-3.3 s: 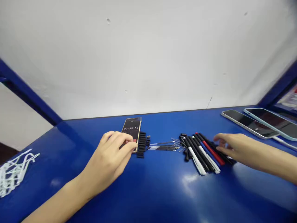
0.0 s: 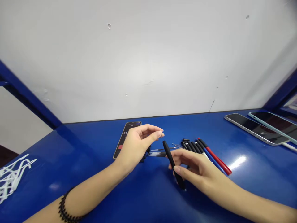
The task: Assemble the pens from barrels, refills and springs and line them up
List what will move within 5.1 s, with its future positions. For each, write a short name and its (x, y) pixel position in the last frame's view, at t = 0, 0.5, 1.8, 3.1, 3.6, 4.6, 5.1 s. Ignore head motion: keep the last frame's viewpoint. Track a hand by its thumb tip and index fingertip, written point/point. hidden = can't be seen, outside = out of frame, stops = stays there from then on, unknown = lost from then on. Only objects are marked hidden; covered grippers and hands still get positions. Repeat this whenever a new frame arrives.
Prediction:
black pen barrel: (174, 165) (178, 155) (175, 157) (149, 160) (150, 164) (149, 165) (149, 162)
thin pen refill: hidden hidden (166, 131) (164, 152) (167, 157) (165, 156) (165, 153)
left hand: (164, 133)/(164, 134) (164, 133)/(168, 134) (171, 136)/(169, 134) (159, 157)/(164, 153) (161, 163)/(168, 159) (159, 162)/(166, 158) (158, 160)/(165, 155)
right hand: (173, 165)/(168, 165) (179, 154)/(171, 150) (174, 161)/(167, 153) (175, 144)/(172, 146) (173, 157)/(169, 158) (185, 138)/(185, 141) (180, 142)/(176, 141)

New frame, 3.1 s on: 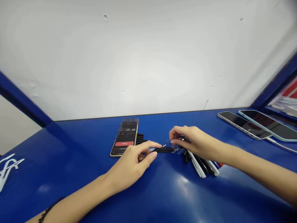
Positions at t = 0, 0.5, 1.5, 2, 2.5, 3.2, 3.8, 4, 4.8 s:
black pen barrel: (148, 155) (149, 159) (148, 160) (148, 158) (148, 158) (145, 155) (146, 157) (147, 161) (148, 159)
black pen tip cone: hidden hidden (179, 136) (175, 136) (171, 144) (168, 149) (168, 151) (166, 155) (168, 155)
left hand: (157, 152)/(162, 148) (160, 157)/(166, 153) (158, 157)/(164, 153) (157, 155)/(163, 150) (157, 155)/(163, 150) (156, 155)/(158, 154) (158, 158)/(162, 156) (159, 160)/(159, 161) (161, 161)/(160, 159)
right hand: (173, 139)/(170, 142) (171, 151)/(167, 152) (182, 134)/(181, 137) (177, 137)/(173, 136) (173, 146)/(168, 146) (172, 149)/(168, 150) (171, 154)/(166, 153) (169, 157)/(164, 156) (170, 157)/(167, 160)

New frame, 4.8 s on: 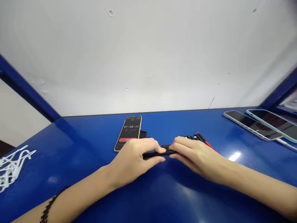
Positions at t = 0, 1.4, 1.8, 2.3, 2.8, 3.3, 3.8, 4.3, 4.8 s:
black pen barrel: (151, 155) (158, 146) (165, 132) (175, 120) (176, 141) (173, 147) (175, 147) (168, 121) (166, 122)
red pen barrel with black grip: (207, 143) (207, 143) (207, 143) (207, 143) (207, 143) (207, 143) (207, 143) (207, 143) (214, 146)
black pen tip cone: (171, 151) (186, 140) hidden hidden hidden hidden hidden (178, 122) (175, 122)
black pen push button: hidden hidden hidden (143, 131) (149, 140) (150, 146) (153, 145) hidden hidden
left hand: (164, 157)/(163, 155) (155, 135)/(158, 154) (154, 129)/(156, 129) (145, 129)/(145, 133) (147, 137)/(148, 141) (152, 146)/(149, 148) (157, 150)/(151, 148) (156, 120)/(157, 121) (154, 121)/(154, 123)
right hand: (173, 154)/(170, 157) (186, 141)/(185, 145) (185, 129)/(189, 142) (190, 121)/(184, 125) (197, 145)/(190, 146) (194, 152)/(186, 152) (195, 152)/(187, 153) (209, 133)/(207, 131) (210, 141)/(206, 139)

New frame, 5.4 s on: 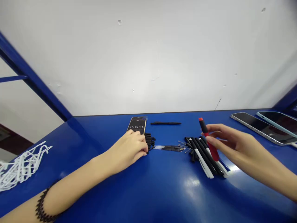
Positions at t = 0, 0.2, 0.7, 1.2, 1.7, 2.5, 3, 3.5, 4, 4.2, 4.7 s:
red pen barrel with black grip: (209, 140) (199, 153) (192, 172) (191, 172) (193, 171) (194, 166) (196, 167) (208, 150) (206, 153) (198, 164) (198, 164)
thin pen refill: hidden hidden hidden hidden hidden hidden hidden hidden (174, 139) (172, 127) (178, 131)
left hand: (146, 152)/(146, 156) (146, 152)/(147, 156) (174, 143)/(178, 141) (175, 145)/(172, 147) (170, 141)/(178, 141) (167, 131)/(167, 130) (182, 144)/(187, 150) (170, 146)/(169, 149) (172, 139)/(170, 143) (173, 126)/(172, 131) (180, 134)/(180, 137)
right hand: (205, 138)/(201, 132) (197, 148)/(191, 145) (189, 169)/(182, 166) (189, 169)/(181, 167) (190, 167)/(182, 163) (189, 161)/(183, 159) (190, 161)/(185, 159) (201, 146)/(194, 141) (199, 150)/(192, 146) (194, 160)/(187, 156) (193, 162)/(187, 158)

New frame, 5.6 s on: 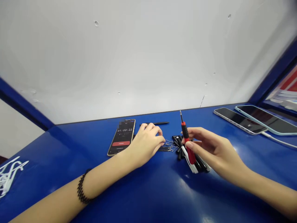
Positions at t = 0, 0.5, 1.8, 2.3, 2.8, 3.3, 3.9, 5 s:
red pen barrel with black grip: (188, 144) (186, 146) (183, 155) (183, 155) (181, 158) (158, 147) (140, 155) (145, 156)
thin pen refill: (182, 119) (178, 122) (167, 133) (167, 135) (166, 129) (165, 121) hidden (161, 149)
black pen tip cone: hidden hidden hidden hidden hidden hidden (174, 133) (169, 146)
left hand: (163, 142)/(164, 144) (164, 135)/(163, 138) (156, 123)/(163, 126) (167, 131)/(167, 133) (174, 136)/(175, 139) (169, 127)/(172, 127) (154, 152)/(156, 161) (154, 157)/(158, 152)
right hand: (187, 144)/(181, 136) (185, 145)/(179, 138) (178, 151)/(172, 150) (179, 152)/(172, 150) (178, 155)/(173, 152) (180, 146)/(177, 144) (178, 136)/(174, 136) (172, 145)/(170, 149)

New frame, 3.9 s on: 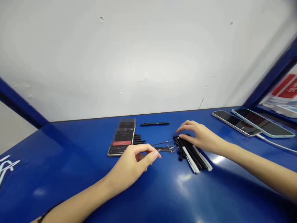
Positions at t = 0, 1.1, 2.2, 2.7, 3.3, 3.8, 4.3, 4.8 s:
red pen barrel with black grip: (145, 155) (149, 156) (158, 168) (153, 174) (159, 169) (162, 162) (168, 134) (167, 138)
black pen tip cone: (177, 134) (173, 146) (173, 164) (177, 169) (182, 167) (185, 160) hidden hidden
left hand: (160, 152)/(161, 161) (160, 156)/(162, 152) (159, 169)/(166, 164) (166, 177)/(168, 172) (156, 172)/(166, 165) (159, 166)/(164, 169) (138, 133)/(138, 135) (140, 134)/(141, 137)
right hand: (181, 137)/(177, 136) (176, 145)/(175, 149) (170, 161)/(168, 173) (177, 172)/(181, 180) (178, 162)/(194, 184) (182, 163)/(188, 173) (187, 138)/(179, 138) (187, 142)/(178, 139)

